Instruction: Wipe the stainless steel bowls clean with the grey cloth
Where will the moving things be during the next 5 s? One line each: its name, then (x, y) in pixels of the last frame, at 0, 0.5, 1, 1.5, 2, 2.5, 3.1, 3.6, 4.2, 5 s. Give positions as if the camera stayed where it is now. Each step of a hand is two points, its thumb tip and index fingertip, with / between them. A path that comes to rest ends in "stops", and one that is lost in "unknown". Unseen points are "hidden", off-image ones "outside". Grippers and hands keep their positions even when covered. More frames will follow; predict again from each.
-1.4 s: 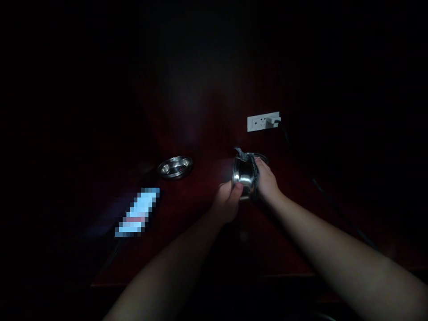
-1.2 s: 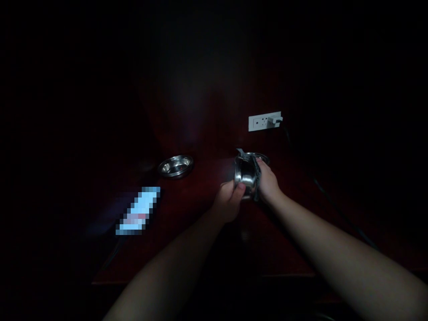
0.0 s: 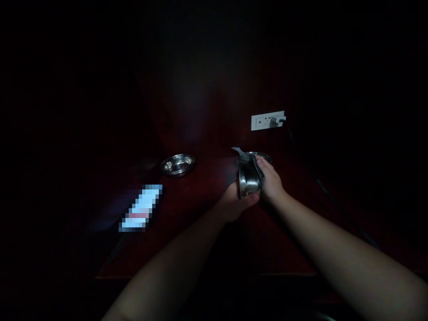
stainless steel bowl: (249, 177) (250, 178) (250, 177) (244, 180) (237, 178) (236, 174) (242, 175) stops
grey cloth: (255, 168) (256, 168) (256, 167) (247, 174) (237, 173) (239, 171) (249, 170) (251, 169) (253, 167) (252, 170)
left hand: (260, 197)/(263, 186) (262, 200)/(263, 188) (261, 200)/(263, 186) (256, 188)/(261, 186) (251, 183)/(252, 168) (257, 188)/(252, 164) (269, 206)/(260, 176) (268, 204)/(261, 179) (255, 191)/(250, 166) (254, 187)/(258, 178)
right hand: (258, 159)/(252, 157) (258, 158)/(251, 157) (259, 159)/(250, 158) (250, 165)/(235, 163) (240, 178)/(230, 168) (240, 174)/(233, 159) (251, 160)/(241, 156) unknown

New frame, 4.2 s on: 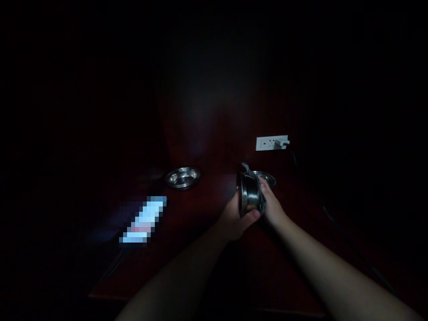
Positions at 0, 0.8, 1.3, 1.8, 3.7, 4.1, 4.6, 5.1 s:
grey cloth: (258, 188) (256, 191) (258, 201) (257, 193) (269, 197) (261, 184) (256, 187) (246, 194)
left hand: (260, 214)/(255, 187) (259, 209)/(263, 200) (253, 204)/(253, 188) (253, 206)/(254, 194) (272, 225)/(275, 211) (256, 206)/(265, 194) (242, 196)/(255, 192) (246, 198)/(250, 187)
right hand: (261, 184)/(252, 175) (257, 183)/(250, 178) (258, 183)/(251, 179) (258, 184)/(254, 178) (267, 178)/(251, 186) (264, 183)/(256, 175) (253, 195)/(253, 175) (252, 195)/(239, 180)

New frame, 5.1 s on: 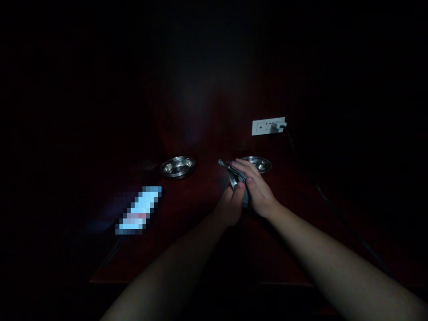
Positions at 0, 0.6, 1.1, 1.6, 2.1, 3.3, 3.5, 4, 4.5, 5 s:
stainless steel bowl: (238, 183) (239, 183) (244, 181) (241, 182) (245, 182) (245, 176) stops
grey cloth: (241, 178) (245, 179) (250, 179) (246, 181) (249, 181) (251, 171) (252, 174) (244, 175) stops
left hand: (240, 182)/(245, 171) (257, 198)/(253, 171) (258, 215)/(266, 193) (258, 206)/(263, 190) (265, 212)/(265, 191) (239, 181)/(249, 169) (242, 182)/(250, 169) (252, 189)/(250, 169) (246, 194)/(252, 177) (253, 194)/(253, 179)
right hand: (247, 179)/(234, 165) (249, 173)/(238, 161) (253, 166)/(244, 162) (249, 171)/(242, 162) (251, 171)/(243, 162) (256, 169)/(248, 154) (262, 166)/(244, 155) (246, 173)/(239, 158) (247, 171)/(241, 157) (250, 169)/(243, 158)

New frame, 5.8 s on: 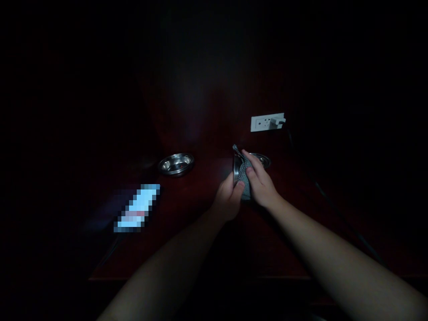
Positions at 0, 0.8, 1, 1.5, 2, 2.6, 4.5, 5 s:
grey cloth: (245, 176) (246, 176) (246, 176) (247, 175) (247, 176) (248, 176) (255, 175) (260, 176)
left hand: (244, 182)/(247, 172) (245, 180)/(245, 187) (242, 178)/(244, 186) (242, 177)/(245, 184) (247, 182)/(246, 190) (245, 186)/(243, 193) (251, 186)/(247, 195) (253, 189)/(250, 195)
right hand: (249, 169)/(243, 152) (248, 165)/(243, 154) (247, 168)/(245, 152) (247, 169)/(244, 155) (250, 163)/(244, 156) (251, 162)/(243, 158) (257, 158)/(246, 160) (259, 156)/(249, 162)

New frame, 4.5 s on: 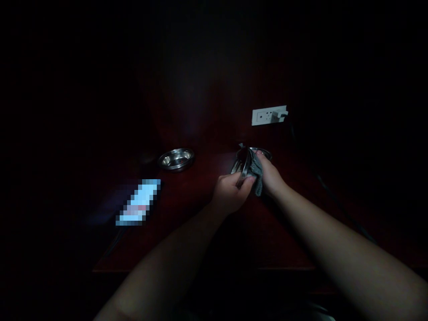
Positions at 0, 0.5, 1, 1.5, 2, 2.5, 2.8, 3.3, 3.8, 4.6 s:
grey cloth: (255, 169) (261, 170) (257, 168) (254, 167) (251, 165) (248, 165) (247, 165) (253, 169) (255, 170) (250, 162)
left hand: (252, 180)/(248, 189) (254, 182)/(251, 189) (255, 186)/(257, 184) (251, 189)/(252, 186) (256, 189)/(255, 178) (252, 184)/(255, 170) (250, 185)/(249, 185) (251, 185)/(249, 189) (253, 184)/(248, 191) (251, 183)/(244, 191)

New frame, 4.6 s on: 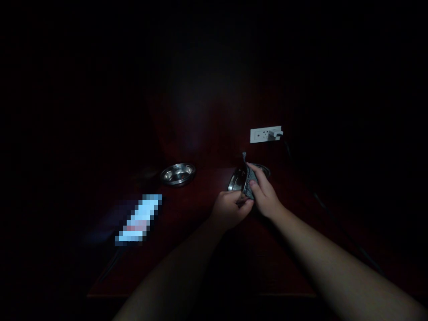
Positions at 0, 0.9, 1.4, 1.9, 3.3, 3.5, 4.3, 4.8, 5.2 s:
stainless steel bowl: (241, 184) (245, 188) (244, 187) (247, 189) stops
grey cloth: (249, 180) (258, 191) (258, 192) (262, 192) stops
left hand: (251, 202)/(244, 209) (255, 206)/(250, 210) (256, 208)/(250, 210) (259, 213)/(250, 213) (260, 214)/(249, 215) (260, 215)/(251, 215) (260, 216)/(253, 215) (261, 215)/(252, 215) (260, 213)/(257, 207)
right hand: (251, 180)/(247, 165) (251, 174)/(245, 171) (253, 173)/(246, 170) (257, 172)/(250, 176) (258, 169)/(251, 175) stops

